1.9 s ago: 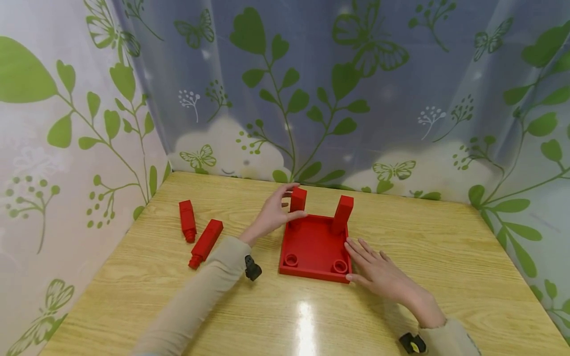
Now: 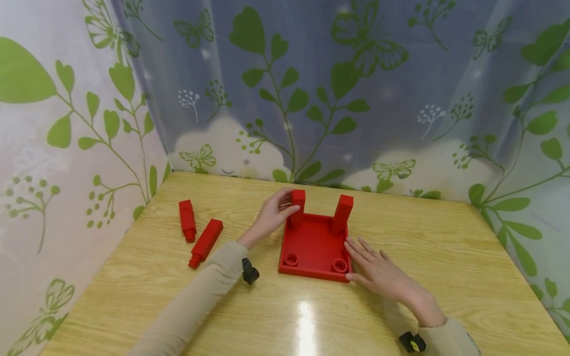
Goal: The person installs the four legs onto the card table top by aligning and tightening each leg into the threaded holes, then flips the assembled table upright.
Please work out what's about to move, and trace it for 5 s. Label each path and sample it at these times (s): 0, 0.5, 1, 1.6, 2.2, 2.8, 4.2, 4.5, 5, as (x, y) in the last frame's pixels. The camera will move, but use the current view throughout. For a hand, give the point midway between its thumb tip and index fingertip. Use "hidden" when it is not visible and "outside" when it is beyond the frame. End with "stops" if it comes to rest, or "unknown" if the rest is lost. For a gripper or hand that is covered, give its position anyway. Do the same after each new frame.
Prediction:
red table leg: (206, 242) (206, 242) (206, 242) (206, 242) (206, 242) (206, 242) (206, 244) (208, 241) (229, 218)
left hand: (298, 198) (301, 196) (300, 198) (299, 198) (300, 200) (290, 199) (218, 225) (219, 221) (234, 204)

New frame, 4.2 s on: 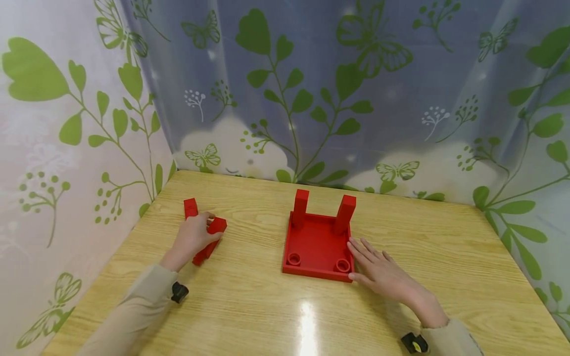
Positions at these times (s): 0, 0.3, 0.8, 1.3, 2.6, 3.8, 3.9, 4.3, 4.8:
red table leg: (210, 241) (212, 239) (232, 216) (266, 201) (350, 244) (349, 250) stops
left hand: (222, 223) (223, 220) (238, 203) (268, 191) (348, 231) (356, 240) (354, 240) stops

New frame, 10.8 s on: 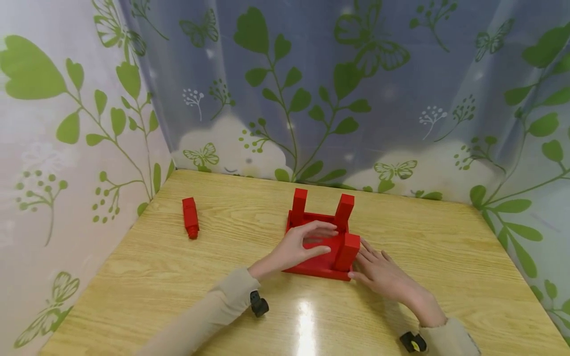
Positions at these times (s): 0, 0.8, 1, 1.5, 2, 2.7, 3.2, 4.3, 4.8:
red table leg: (191, 218) (191, 218) (191, 218) (191, 218) (194, 218) (196, 213) (214, 199) (283, 217) (296, 235)
left hand: (331, 236) (243, 201) (220, 195) (193, 197) (204, 204) (208, 199) (216, 189) (283, 207) (297, 223)

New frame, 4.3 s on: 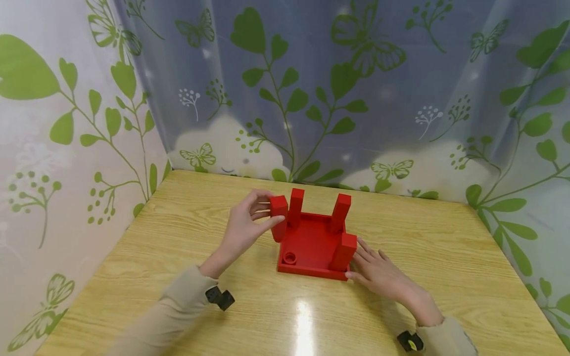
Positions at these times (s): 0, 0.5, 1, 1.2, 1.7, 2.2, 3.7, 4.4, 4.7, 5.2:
red table leg: (279, 218) (292, 235) (291, 241) stops
left hand: (280, 207) (294, 223) (294, 228) (296, 229) (297, 230) (302, 230) (302, 235) stops

